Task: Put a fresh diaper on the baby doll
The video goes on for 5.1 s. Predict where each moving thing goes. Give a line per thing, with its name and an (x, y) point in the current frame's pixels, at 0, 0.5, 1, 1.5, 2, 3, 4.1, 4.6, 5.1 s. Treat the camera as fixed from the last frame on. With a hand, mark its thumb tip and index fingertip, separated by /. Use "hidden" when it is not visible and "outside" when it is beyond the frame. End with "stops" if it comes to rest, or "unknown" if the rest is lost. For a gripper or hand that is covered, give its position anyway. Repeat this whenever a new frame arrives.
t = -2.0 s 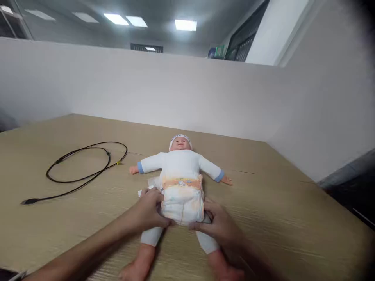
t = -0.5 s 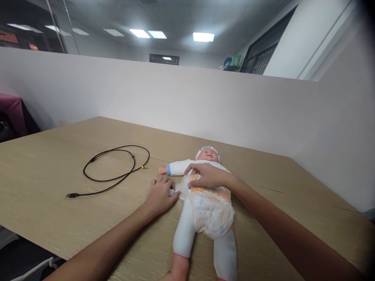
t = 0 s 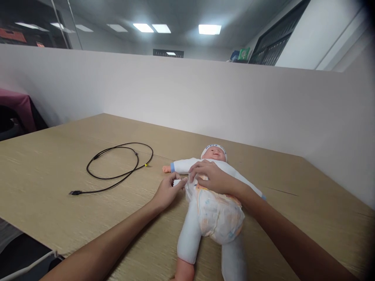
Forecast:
left hand: (187, 177)/(180, 184) (188, 175)/(182, 183) (188, 175)/(182, 182) (187, 175)/(183, 183) (206, 176)/(196, 185) (213, 179)/(200, 188) (215, 183)/(198, 187) (212, 183)/(198, 186) (201, 178)/(196, 177)
right hand: (199, 179)/(192, 183) (196, 182)/(194, 190) (195, 181)/(193, 188) (204, 178)/(197, 179) (203, 178)/(197, 179) (207, 174)/(196, 175) (208, 174)/(197, 176) (204, 188)/(195, 176) (202, 181)/(195, 174)

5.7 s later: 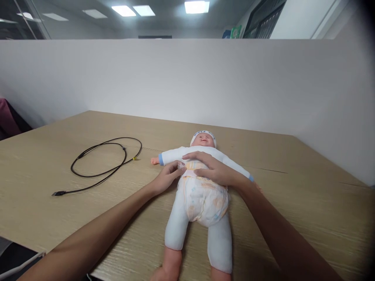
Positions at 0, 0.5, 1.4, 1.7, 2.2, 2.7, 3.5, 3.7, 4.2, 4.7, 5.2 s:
left hand: (187, 167)/(183, 172) (187, 167)/(181, 173) (188, 168)/(186, 172) (178, 167)/(178, 164) (194, 219)/(183, 210) (199, 213)/(189, 217) (202, 211)/(201, 204) (199, 198)/(200, 202) (199, 192)/(196, 199) (190, 179)/(186, 198) (199, 211)/(200, 198)
right hand: (196, 170)/(183, 159) (195, 173)/(181, 161) (194, 168)/(183, 161) (200, 169)/(192, 177) (222, 237)/(219, 242) (209, 218)/(211, 215) (217, 215)/(223, 223) (224, 210)/(218, 209) (222, 199)/(211, 192) (222, 196)/(210, 191) (211, 221)/(211, 206)

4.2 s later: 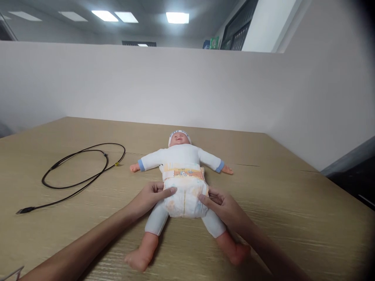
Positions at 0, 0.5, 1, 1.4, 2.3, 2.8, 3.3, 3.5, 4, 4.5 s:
left hand: (177, 189)/(177, 197) (170, 178)/(167, 197) (178, 207)/(180, 195) (175, 222)/(180, 195) (172, 217)/(180, 190) (173, 204)/(179, 191) (170, 201)/(178, 193) (167, 198)/(176, 193) (159, 178)/(160, 186) (155, 164)/(151, 152)
right hand: (198, 193)/(190, 188) (198, 190)/(190, 188) (190, 216)/(191, 202) (189, 219)/(188, 208) (194, 221)/(192, 209) (197, 221)/(199, 215) (195, 214)/(191, 202) (197, 215)/(196, 207) (216, 186)/(214, 193) (217, 171)/(223, 160)

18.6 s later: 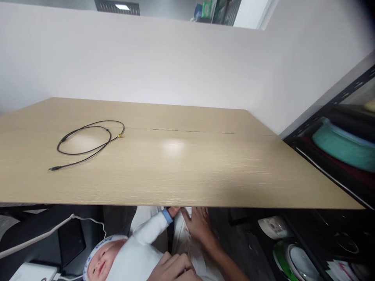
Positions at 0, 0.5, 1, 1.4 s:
right hand: (184, 208)/(186, 202) (184, 204)/(184, 199) (186, 208)/(184, 203) (180, 226)/(177, 219)

